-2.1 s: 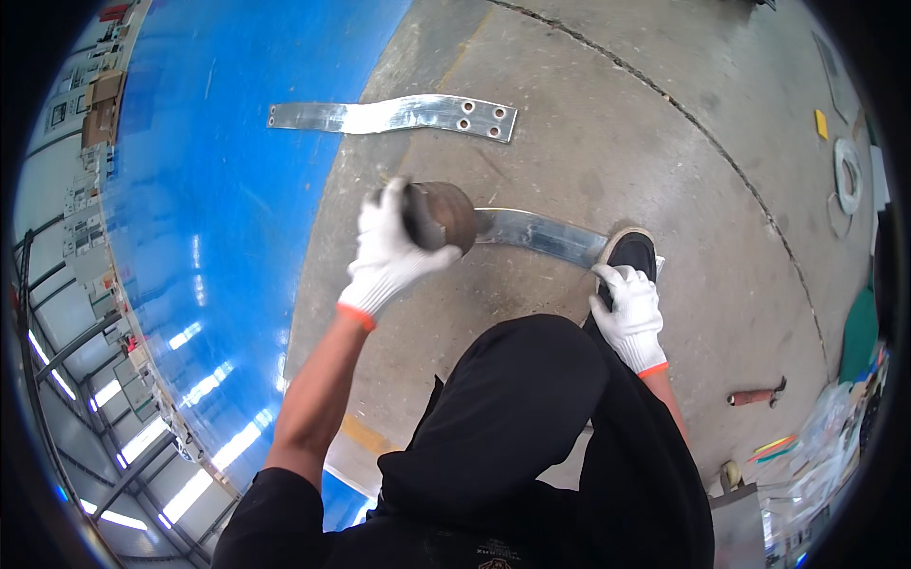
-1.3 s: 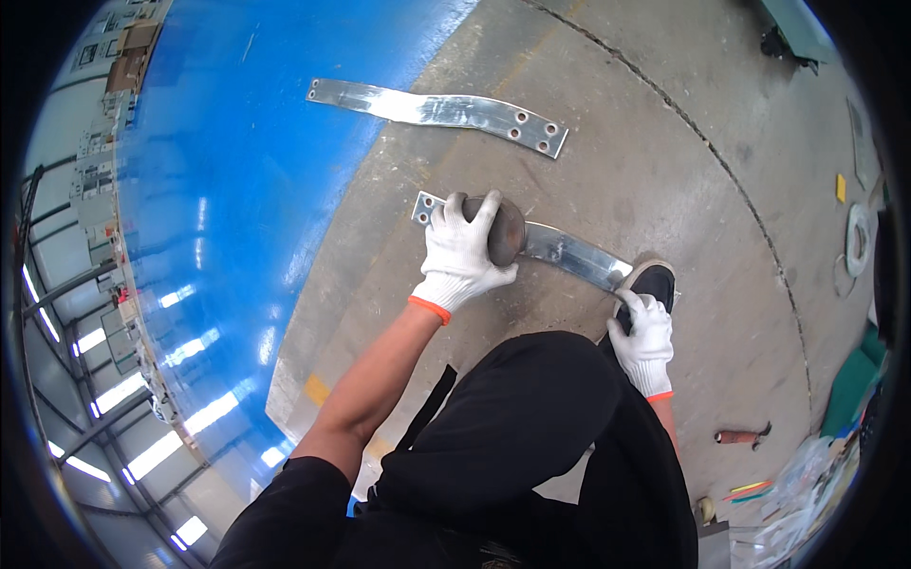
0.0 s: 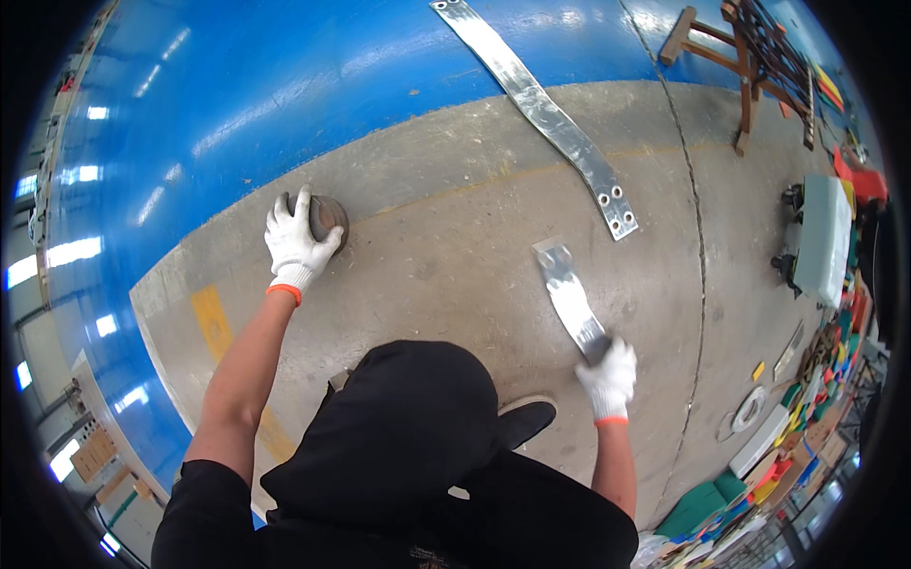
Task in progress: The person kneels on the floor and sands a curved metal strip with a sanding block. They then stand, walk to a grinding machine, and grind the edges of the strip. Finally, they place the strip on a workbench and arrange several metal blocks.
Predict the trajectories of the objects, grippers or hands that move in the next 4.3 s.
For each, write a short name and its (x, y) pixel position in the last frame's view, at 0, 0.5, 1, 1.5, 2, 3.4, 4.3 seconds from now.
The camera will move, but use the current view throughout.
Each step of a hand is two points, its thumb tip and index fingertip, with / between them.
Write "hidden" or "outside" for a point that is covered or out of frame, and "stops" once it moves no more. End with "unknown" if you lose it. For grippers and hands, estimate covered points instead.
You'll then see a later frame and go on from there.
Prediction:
rusty grooved metal pulley: (326, 222) (323, 223) (325, 220) (325, 222) (329, 218) (329, 220) (433, 244)
curved shiny metal strip with holes: (576, 313) (611, 438) stops
curved shiny metal strip with holes: (541, 108) (541, 108) (548, 120) (521, 242) (545, 221) (516, 194) (516, 194)
left hand: (333, 232)/(306, 187) (337, 237)/(310, 191) (344, 241)/(317, 191) (338, 240)/(312, 191) (340, 234)/(315, 186) (342, 233)/(315, 188) (440, 274)/(414, 199)
right hand: (582, 369)/(615, 339) (626, 281)/(657, 253) (575, 223)/(617, 224) (557, 262)/(557, 207) (619, 257)/(634, 216) (627, 391)/(651, 372) (532, 327)/(541, 310)

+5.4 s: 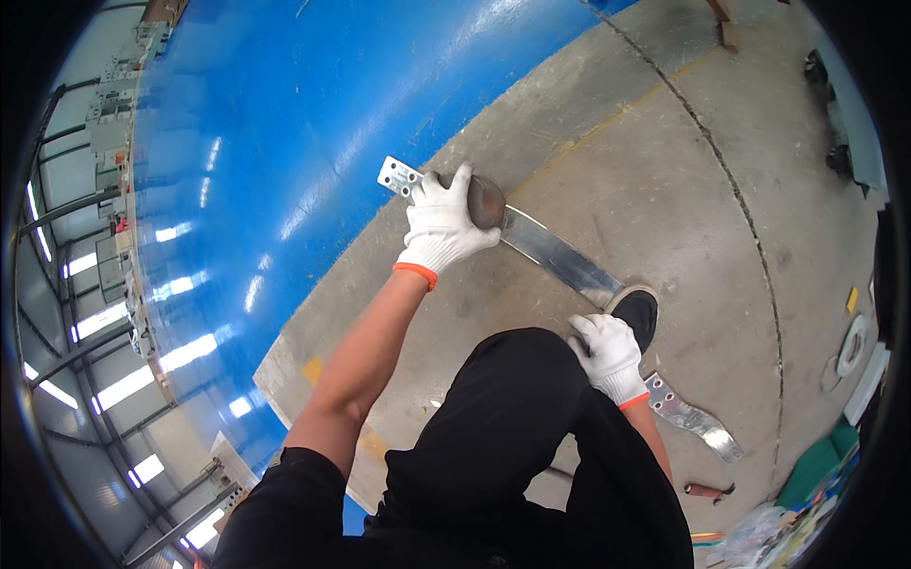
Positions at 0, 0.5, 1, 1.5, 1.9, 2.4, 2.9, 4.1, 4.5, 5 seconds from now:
rusty grooved metal pulley: (480, 203) (105, 255) (541, 234) (393, 207) (210, 250) (471, 188) (369, 240) (407, 215) (296, 258) (525, 239)
left hand: (490, 232)/(464, 166) (174, 323)/(44, 236) (554, 266)/(550, 200) (411, 233)/(349, 153) (240, 290)/(176, 253) (482, 215)/(454, 151) (367, 252)/(333, 191) (419, 232)/(374, 187) (351, 310)/(259, 203) (528, 277)/(525, 209)

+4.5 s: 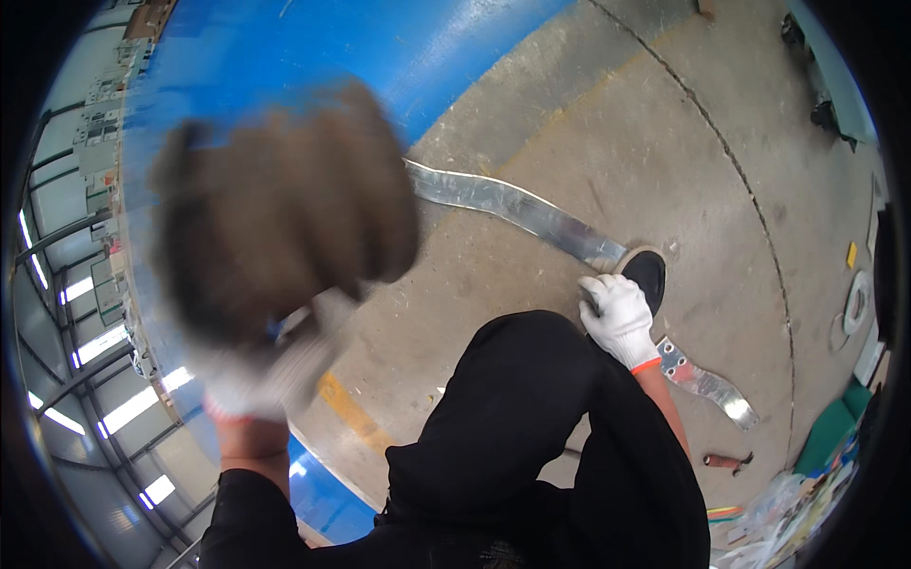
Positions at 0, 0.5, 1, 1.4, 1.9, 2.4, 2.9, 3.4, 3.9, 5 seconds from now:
rusty grooved metal pulley: (292, 206) (522, 208) (509, 211) (137, 235) (516, 196) (528, 183) (531, 272) (574, 347) stops
curved shiny metal strip with holes: (710, 385) (710, 385) (710, 385) (710, 385) (710, 385) (710, 385) (710, 385) (704, 383) (683, 301) (513, 199)
curved shiny metal strip with holes: (512, 203) (512, 203) (512, 203) (512, 203) (512, 203) (512, 203) (512, 203) (578, 252) (517, 215) (504, 205)
left hand: (349, 264)/(256, 154) (529, 248)/(520, 178) (515, 243)/(484, 171) (156, 299)/(78, 211) (528, 231)/(489, 161) (539, 219)/(505, 143) (520, 299)/(533, 236) (527, 258)/(539, 207) (484, 209)/(482, 168) (446, 278)/(439, 237)
right hand: (585, 301)/(586, 283) (585, 313)/(584, 295) (583, 301)/(586, 284) (587, 304)/(588, 287) (591, 314)/(589, 293) (619, 314)/(627, 298) (681, 424)/(715, 412) (706, 394)/(725, 368) (691, 330)/(715, 294) (626, 278)/(639, 232)

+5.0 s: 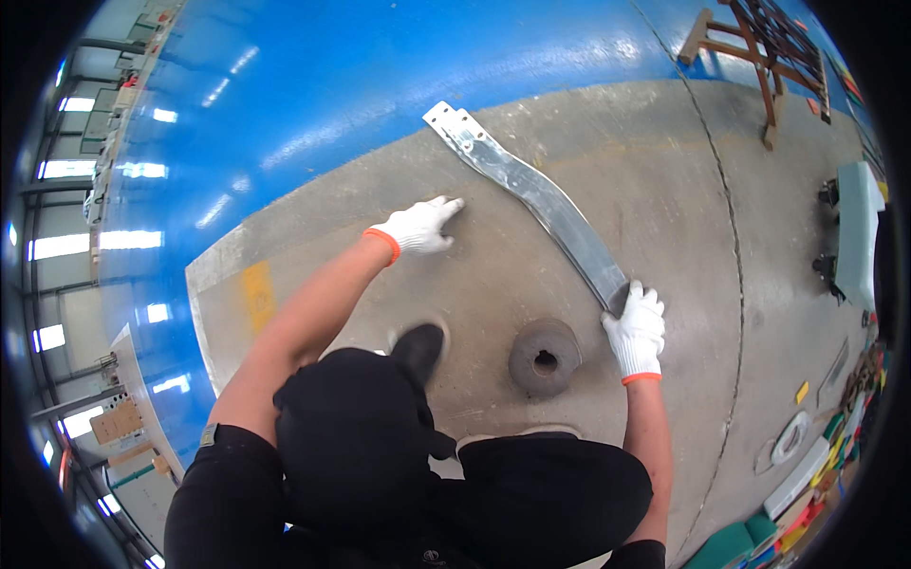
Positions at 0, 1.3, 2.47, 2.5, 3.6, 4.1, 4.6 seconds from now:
curved shiny metal strip with holes: (548, 199) (519, 179) (520, 178) (520, 178) (515, 175) (504, 165) (509, 172)
curved shiny metal strip with holes: (532, 203) (521, 196) (523, 194) (523, 194) (518, 200) (507, 193) (514, 195)
left hand: (445, 241)/(458, 202) (433, 133)/(460, 111) (427, 131)/(458, 111) (427, 131)/(458, 111) (426, 138)/(453, 120) (426, 142)/(451, 122) (433, 133)/(455, 115)
right hand: (608, 319)/(636, 284) (606, 309)/(629, 270) (608, 313)/(630, 276) (608, 313)/(630, 275) (541, 244)/(562, 203) (523, 219)/(537, 183) (531, 231)/(551, 186)

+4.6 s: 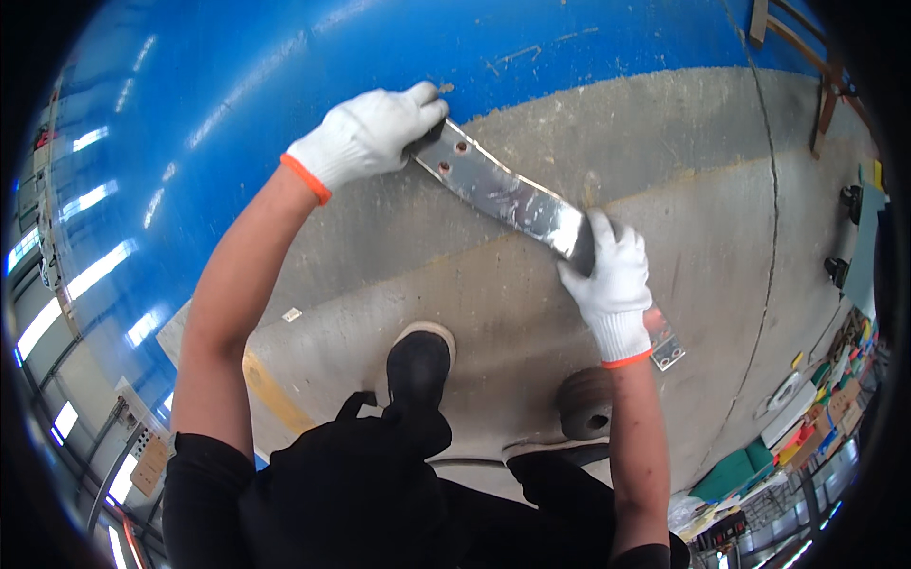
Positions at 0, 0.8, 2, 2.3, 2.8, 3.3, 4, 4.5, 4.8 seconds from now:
curved shiny metal strip with holes: (555, 225) (569, 220) (588, 253) (591, 307) hidden hidden hidden hidden hidden
curved shiny metal strip with holes: (549, 233) (562, 230) (582, 260) (584, 317) hidden hidden hidden hidden hidden
left hand: (408, 140)/(439, 107) (389, 136)/(432, 91) (528, 228)/(549, 196) (509, 285)/(519, 238) unknown
right hand: (566, 265)/(593, 210) (623, 313)/(647, 274) (612, 305)/(633, 279) (643, 365)/(657, 325) unknown

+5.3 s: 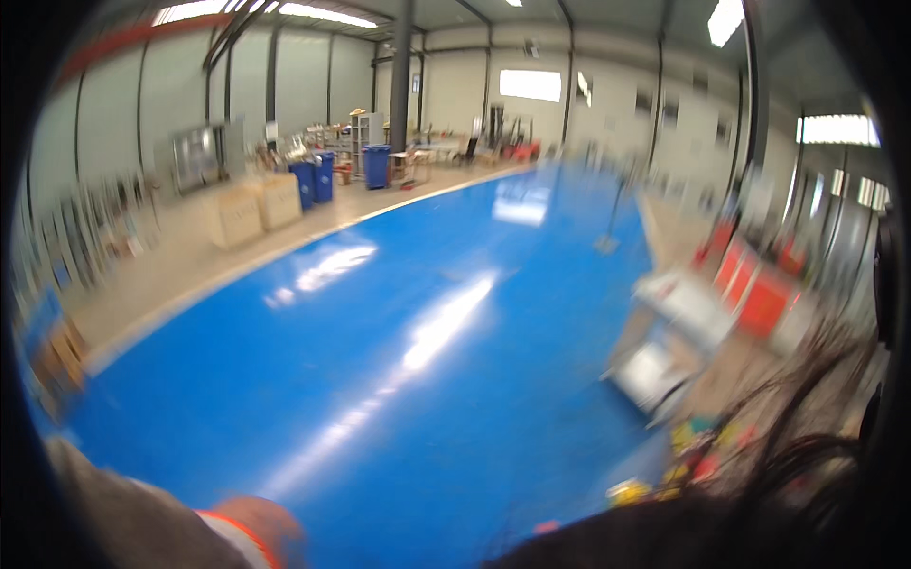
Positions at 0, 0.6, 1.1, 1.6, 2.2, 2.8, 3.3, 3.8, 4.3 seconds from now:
curved shiny metal strip with holes: outside (610, 406) (604, 294) (622, 244) (634, 218) (658, 211) (677, 210) (693, 209) (702, 211)
curved shiny metal strip with holes: outside (610, 406) (604, 294) (621, 244) (633, 218) (658, 211) (677, 210) (693, 209) (702, 211)
left hand: (289, 500)/(180, 426) (562, 183)/(560, 155) (576, 159)/(572, 144) (587, 228)/(585, 230) (635, 218)/(637, 225) (654, 209)/(657, 211) (673, 205)/(675, 206) (689, 205)/(691, 206) (702, 206)/(703, 207)
right hand: outside (610, 422)/(624, 429) (602, 300)/(616, 309) (618, 242)/(624, 254) (632, 214)/(638, 223) (663, 214)/(666, 219) (682, 216)/(685, 219) (699, 214)/(702, 216) (705, 218)/(709, 219)

